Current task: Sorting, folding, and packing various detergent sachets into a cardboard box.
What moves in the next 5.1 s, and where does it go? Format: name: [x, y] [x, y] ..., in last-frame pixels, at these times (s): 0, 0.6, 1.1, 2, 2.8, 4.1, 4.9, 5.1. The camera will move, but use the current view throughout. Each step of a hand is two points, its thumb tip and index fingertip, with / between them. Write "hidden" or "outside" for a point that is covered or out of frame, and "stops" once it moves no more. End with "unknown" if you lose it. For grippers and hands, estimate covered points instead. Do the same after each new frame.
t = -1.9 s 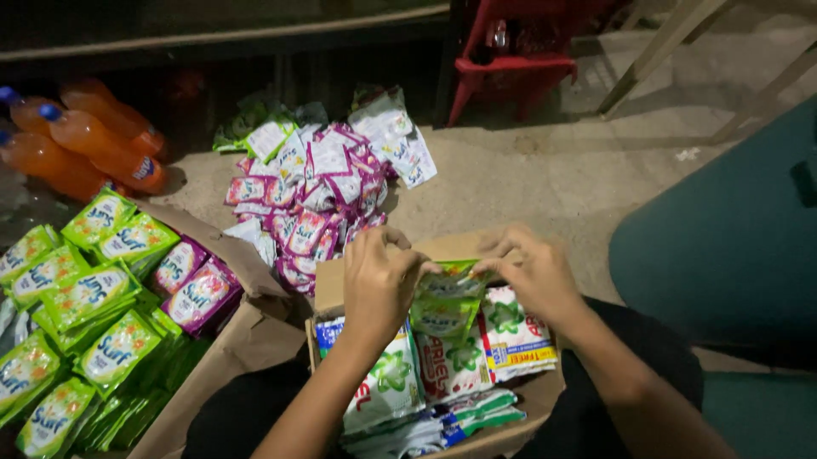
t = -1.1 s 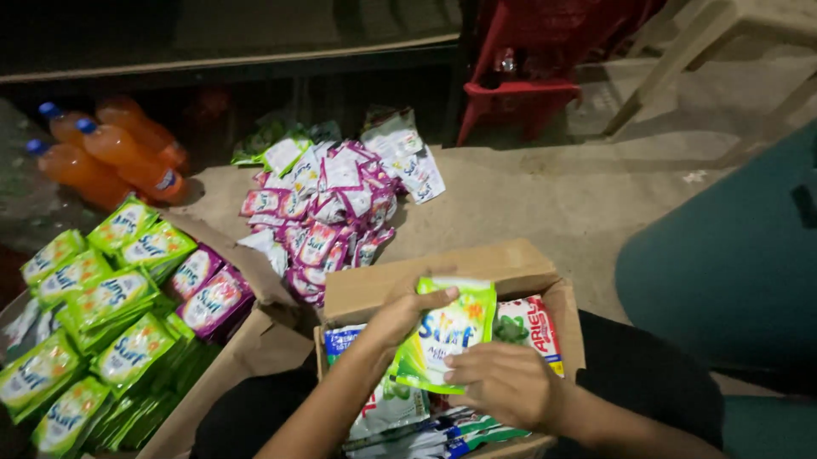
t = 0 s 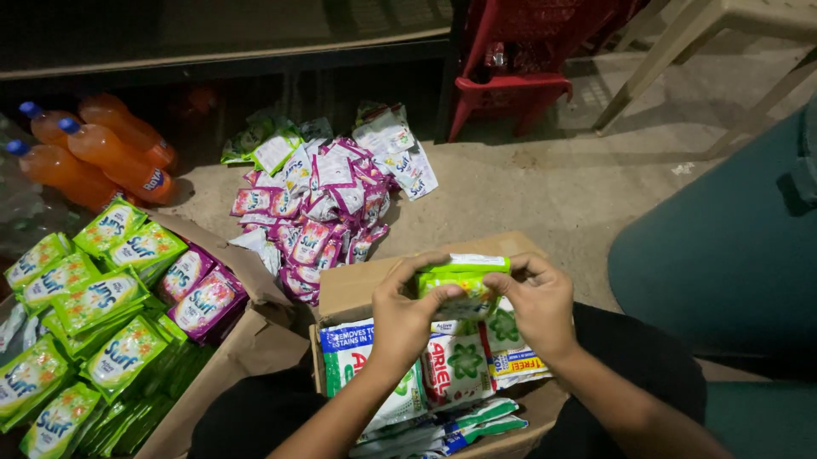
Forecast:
green Surf sachet strip: [462, 286] [455, 285] [477, 300] [470, 290] [450, 355] [462, 302] [466, 306] [470, 293]
left hand: [456, 291]/[445, 264] [440, 283]/[442, 268] [452, 298]/[455, 272] [462, 288]/[446, 273] [427, 263]/[452, 269] [475, 335]/[471, 298] [477, 318]/[473, 293] [470, 309]/[456, 276]
right hand: [489, 278]/[492, 274] [487, 278]/[480, 258] [506, 282]/[504, 282] [486, 287]/[483, 266] [467, 435]/[472, 405] [482, 322]/[493, 274] [479, 314]/[475, 281] [477, 310]/[487, 275]

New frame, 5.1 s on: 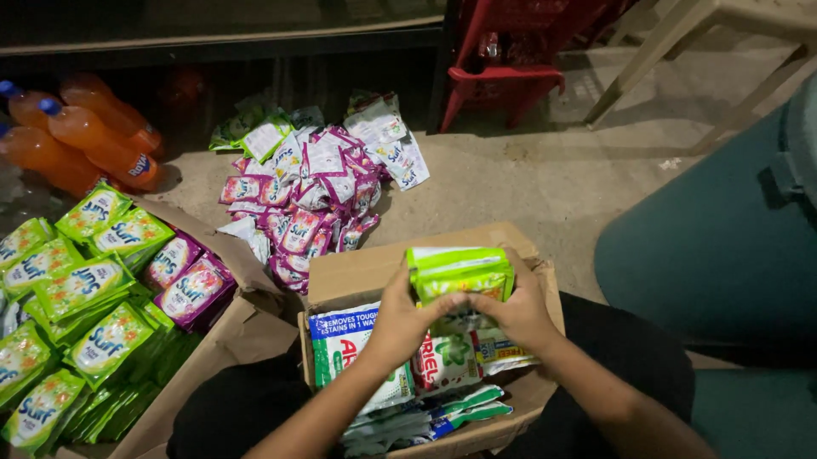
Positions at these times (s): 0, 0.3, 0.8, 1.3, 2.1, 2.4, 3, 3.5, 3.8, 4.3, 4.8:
green Surf sachet strip: [460, 280] [467, 279] [471, 280] [461, 295] [460, 317] [455, 281] [440, 279] [416, 251] [450, 252] [372, 238] [177, 291]
left hand: [459, 296]/[447, 263] [455, 294]/[435, 269] [452, 290]/[435, 267] [411, 280]/[410, 276] [411, 248]/[451, 258] [418, 262]/[455, 269] [445, 271]/[441, 252] [422, 256]/[398, 248] [379, 243]/[382, 242] [316, 223]/[360, 220] [171, 294]/[180, 286]
right hand: [466, 298]/[477, 264] [467, 299]/[484, 266] [472, 290]/[502, 246] [466, 298]/[475, 271] [474, 317]/[480, 303] [468, 251]/[459, 252] [456, 266]/[454, 246] [438, 261]/[436, 242] [467, 249]/[461, 241] [393, 227]/[390, 216] [200, 267]/[201, 275]

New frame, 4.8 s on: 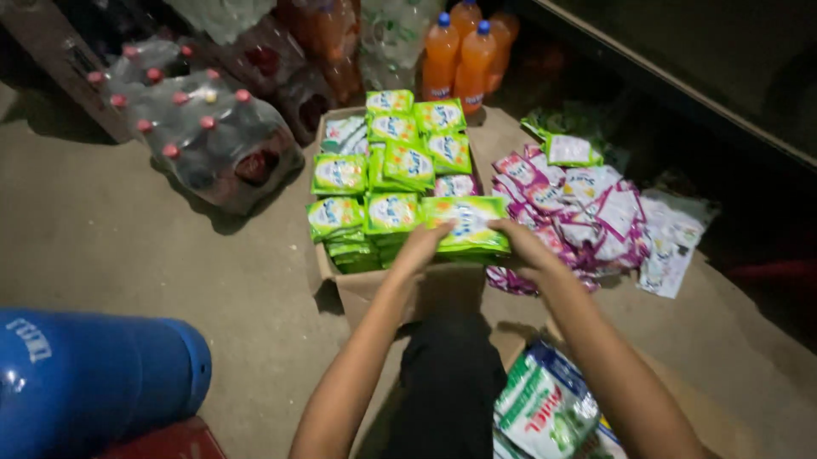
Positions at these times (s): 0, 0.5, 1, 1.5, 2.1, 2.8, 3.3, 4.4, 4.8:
green Surf sachet strip: [466, 226] [376, 201] [369, 198] stops
green, white and blue Ariel sachet strip: [493, 210] [493, 210] [493, 210] [493, 210] [493, 210] [493, 210] [473, 214] [773, 440] outside
purple and white Surf sachet strip: [619, 214] [619, 214] [619, 214] [619, 214] [627, 229] [612, 331] stops
left hand: [454, 220]/[456, 218] [367, 199]/[351, 204] [434, 199]/[424, 184] [564, 262]/[560, 237] [594, 256]/[593, 224] [549, 258]/[550, 256] [469, 246]/[462, 215] [673, 394]/[714, 375] [673, 429]/[716, 411]
right hand: [490, 222]/[479, 225] [397, 209]/[403, 219] [502, 252]/[500, 249] [589, 272]/[602, 265] [592, 270]/[613, 248] [603, 297]/[612, 281] [551, 280]/[569, 248] [773, 454]/[801, 423] outside

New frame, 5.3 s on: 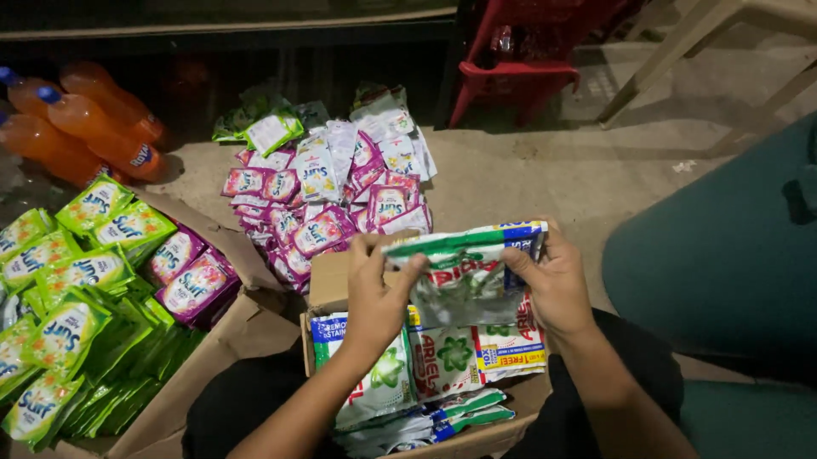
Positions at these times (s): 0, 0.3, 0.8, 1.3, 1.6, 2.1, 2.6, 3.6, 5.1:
green, white and blue Ariel sachet strip: [465, 273] [466, 254] [440, 268] [442, 270] [444, 278] [447, 284] [453, 280] [464, 274] [468, 292]
left hand: [422, 258]/[408, 233] [422, 252]/[400, 230] [405, 253]/[386, 253] [417, 255]/[389, 232] [434, 264]/[425, 243] [439, 278]/[434, 274] [434, 276]/[430, 273] [435, 279]/[435, 275] [443, 287]/[449, 274]
right hand: [502, 251]/[506, 238] [512, 246]/[509, 234] [487, 254]/[486, 234] [492, 256]/[484, 246] [485, 261]/[478, 252] [467, 273]/[460, 266] [485, 259]/[484, 249] [501, 264]/[486, 227] [482, 266]/[487, 264]

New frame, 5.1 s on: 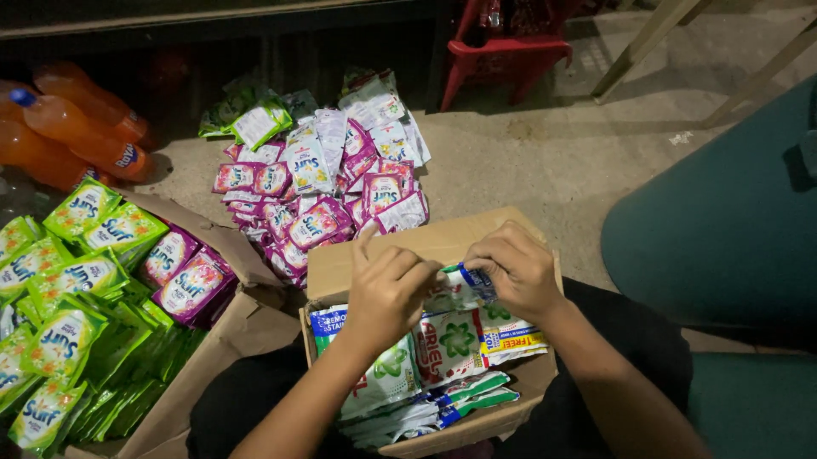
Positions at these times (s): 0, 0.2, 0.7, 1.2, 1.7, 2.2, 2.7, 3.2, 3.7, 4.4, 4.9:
green, white and blue Ariel sachet strip: [454, 284] [454, 287] [453, 282] [452, 281] [458, 281] [481, 228] [439, 312] [451, 276] [457, 284] [459, 313] [443, 320]
left hand: [431, 280]/[436, 267] [436, 276]/[433, 274] [443, 279]/[437, 269] [445, 284]/[440, 271] [436, 284]/[434, 275] [423, 274]/[455, 293] [366, 223]/[422, 219] [374, 237]/[434, 232] [427, 268]/[428, 248] [379, 268]/[395, 255] [386, 362]/[405, 302]
right hand: [469, 257]/[474, 255] [464, 257]/[469, 255] [460, 269]/[461, 259] [470, 265]/[471, 256] [453, 312]/[447, 245] [490, 241]/[492, 216] [488, 397]/[471, 371] [488, 238]/[502, 224] [497, 255]/[492, 238] [475, 297]/[472, 283] [445, 318]/[465, 281]

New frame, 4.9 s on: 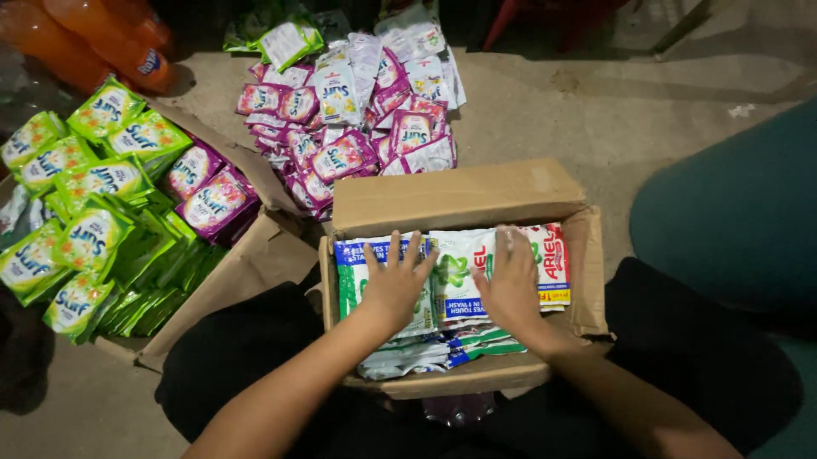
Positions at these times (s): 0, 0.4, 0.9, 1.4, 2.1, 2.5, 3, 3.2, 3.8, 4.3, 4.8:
red, white and yellow Ariel sachet strip: [411, 33] [411, 33] [411, 33] [411, 33] [411, 29] [407, 44] [399, 34] outside [393, 66] [477, 100] [465, 171]
left hand: [406, 307]/[433, 250] [412, 291]/[429, 251] [400, 189]/[388, 156] [363, 132]/[358, 94] [352, 128]/[360, 93] [359, 146]/[356, 109] [357, 102]/[380, 141] [378, 114]/[400, 129] outside [428, 73]/[461, 16] [436, 166]/[422, 96]
right hand: [470, 272]/[495, 237] [440, 300]/[442, 253] [444, 159]/[444, 142] [427, 119]/[435, 97] [424, 49]/[450, 36] [416, 82]/[425, 69] [443, 19]/[435, 12] outside [499, 144]/[498, 121] [514, 93]/[525, 60] [493, 174]/[495, 161]

